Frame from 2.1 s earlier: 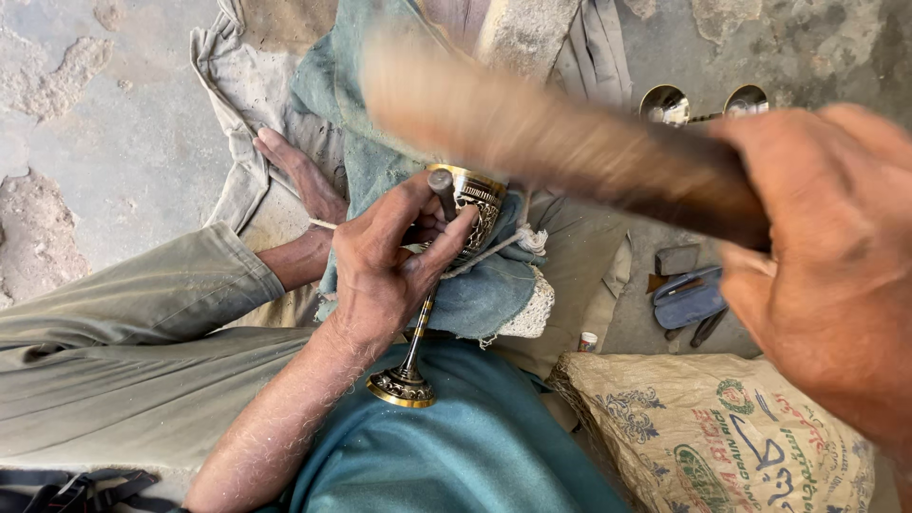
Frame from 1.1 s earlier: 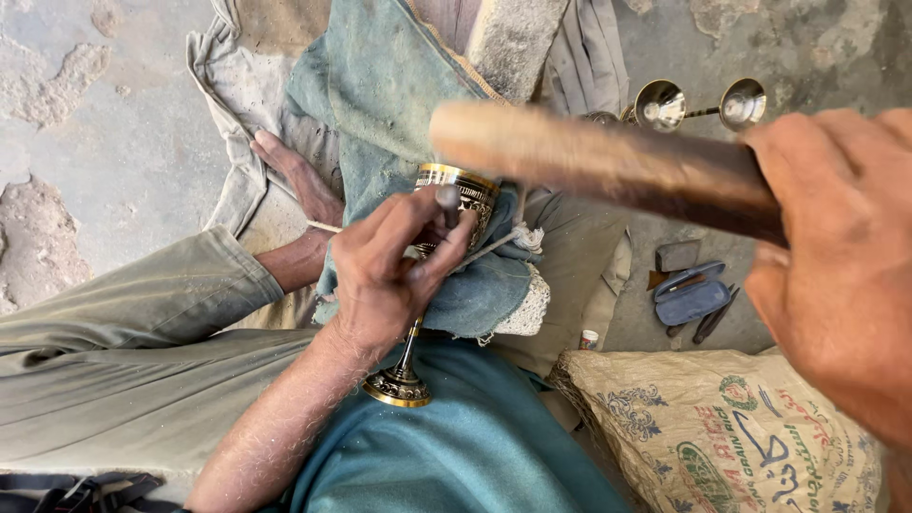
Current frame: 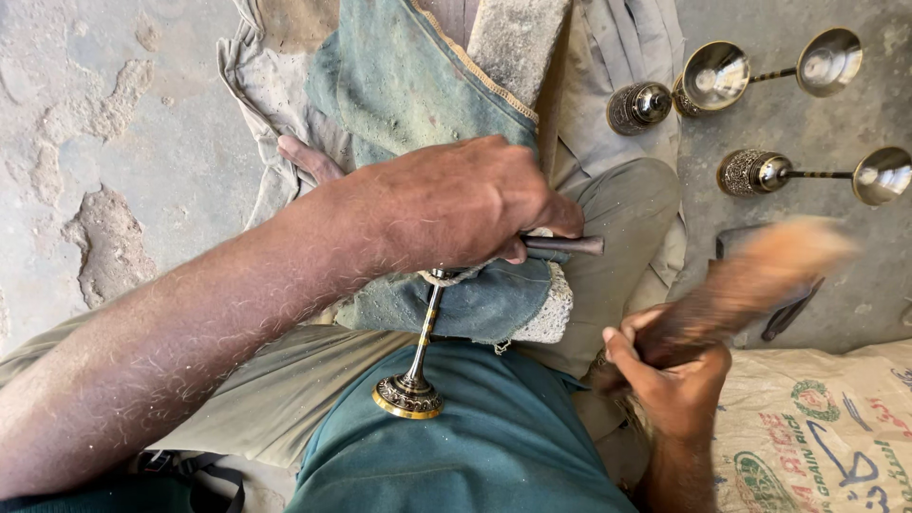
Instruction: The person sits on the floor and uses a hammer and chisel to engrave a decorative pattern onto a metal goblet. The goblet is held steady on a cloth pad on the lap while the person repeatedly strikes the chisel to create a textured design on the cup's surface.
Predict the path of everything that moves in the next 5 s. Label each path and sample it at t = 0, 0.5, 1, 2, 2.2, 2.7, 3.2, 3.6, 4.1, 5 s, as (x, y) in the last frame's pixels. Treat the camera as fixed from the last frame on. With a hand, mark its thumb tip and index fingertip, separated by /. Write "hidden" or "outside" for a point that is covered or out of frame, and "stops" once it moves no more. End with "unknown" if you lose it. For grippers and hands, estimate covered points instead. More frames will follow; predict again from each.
wooden mallet stick: (720, 304) (674, 297) (738, 347) (717, 302) (780, 287) (554, 147) (596, 122) (831, 46) (584, 4) outside
steel chisel: (553, 245) (555, 244) (554, 261) (462, 172) (427, 165) (420, 194) (419, 184) (403, 157) (411, 154) (415, 147)
left hand: (533, 255)/(578, 229) (520, 265)/(589, 227) (520, 276)/(593, 251) (466, 204)/(477, 164) (452, 213)/(428, 155) (441, 221)/(410, 174) (440, 207)/(408, 161) (431, 190)/(406, 144) (435, 197)/(403, 137) (439, 194)/(414, 144)
right hand: (610, 330)/(627, 327) (593, 339)/(622, 312) (624, 342)/(645, 342) (625, 317)/(654, 296) (637, 327)/(710, 271) (648, 150)/(624, 76) (722, 117)/(661, 77) (705, 74)/(749, 40) (673, 67)/(618, 13) (800, 99)/outside

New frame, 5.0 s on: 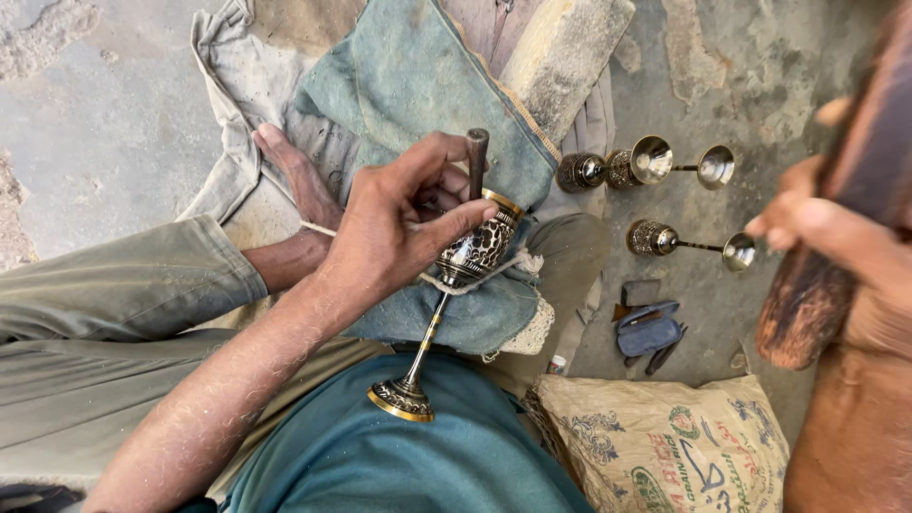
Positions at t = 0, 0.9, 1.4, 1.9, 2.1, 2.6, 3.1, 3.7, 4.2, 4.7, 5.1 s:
wooden mallet stick: (848, 200) (674, 169) (823, 122) (774, 106) (665, 137) (775, 96) (754, 88) (648, 98) (646, 112) (807, 175) (690, 254)
steel chisel: (476, 165) (515, 164) (512, 162) (508, 158) (503, 157) (499, 158) (494, 153) (490, 153) (492, 158) (547, 182) (581, 232)
left hand: (487, 211)/(475, 162) (515, 208)/(516, 148) (511, 211)/(510, 149) (508, 207)/(507, 141) (511, 202)/(508, 139) (503, 205)/(498, 147) (500, 200)/(496, 139) (498, 198)/(490, 140) (496, 198)/(489, 143) (552, 222)/(550, 179) (561, 251)/(600, 211)
right hand: (778, 200)/(811, 142) (733, 221)/(699, 143) (747, 156)/(776, 95) (738, 184)/(750, 94) (742, 185)/(718, 127) (732, 175)/(756, 109) (730, 163)/(746, 78) (720, 145)/(705, 86) (743, 166)/(729, 96) (743, 208)/(778, 150) (627, 305)/(648, 279)

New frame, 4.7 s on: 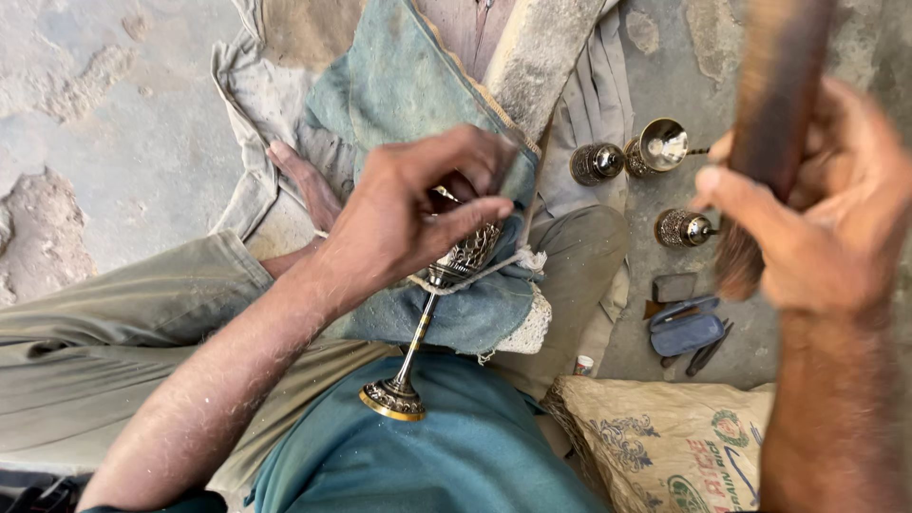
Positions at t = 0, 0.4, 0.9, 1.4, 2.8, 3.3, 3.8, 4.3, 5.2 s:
wooden mallet stick: (770, 128) (688, 230) (707, 222) (692, 226) (700, 197) (788, 166) (801, 141) (796, 135) (748, 163)
steel chisel: (492, 174) (546, 220) (547, 215) (538, 211) (531, 196) (526, 192) (524, 190) (521, 185) (525, 195)
left hand: (502, 213)/(494, 171) (527, 241)/(563, 196) (518, 241)/(568, 191) (514, 236)/(560, 182) (513, 226)/(545, 166) (508, 227)/(534, 163) (508, 225)/(524, 165) (508, 223)/(524, 166) (510, 226)/(540, 158)
right hand: (706, 173)/(735, 106) (627, 291)/(645, 261) (646, 292)/(660, 254) (655, 291)/(663, 265) (672, 265)/(688, 226) (679, 251)/(696, 210) (689, 243)/(709, 198) (683, 245)/(693, 191) (689, 255)/(701, 229)

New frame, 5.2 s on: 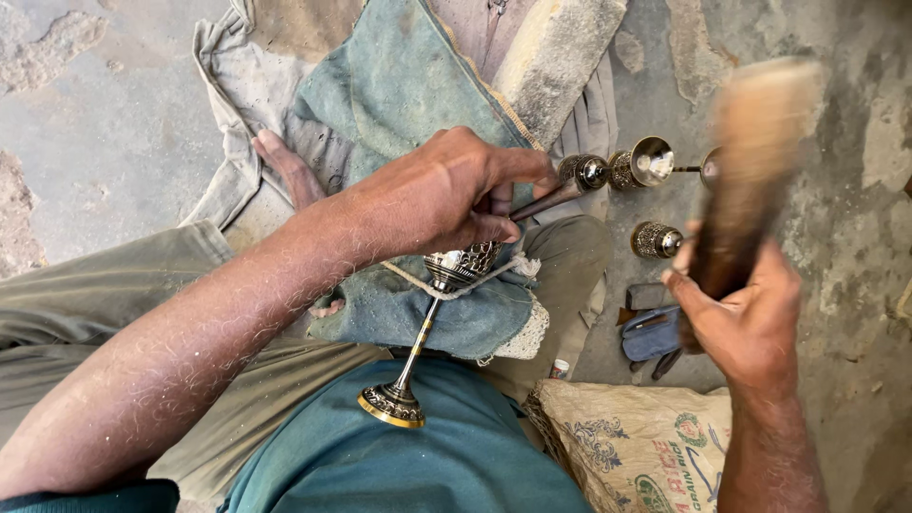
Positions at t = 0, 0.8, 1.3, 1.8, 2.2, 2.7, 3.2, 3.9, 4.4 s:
wooden mallet stick: (741, 192) (618, 138) (681, 160) (550, 230) (644, 278) (633, 299) (569, 315) (748, 205) (663, 233)
steel chisel: (539, 205) (474, 177) (436, 184) (442, 231) (557, 213) (564, 220) (579, 219) (544, 185) (551, 207)
left hand: (521, 235)/(557, 170) (482, 220)/(467, 178) (441, 229)/(435, 176) (439, 262)/(454, 218) (536, 234)/(572, 196) (545, 213)/(570, 207) (568, 200)/(593, 205) (527, 220)/(548, 159) (521, 228)/(561, 188)
right hand: (679, 274)/(693, 250) (716, 186)/(699, 132) (618, 259)/(633, 220) (520, 286)/(515, 240) (576, 333)/(602, 283) (558, 335)/(581, 321) (520, 344)/(532, 333) (640, 266)/(667, 252) (613, 300)/(626, 273)

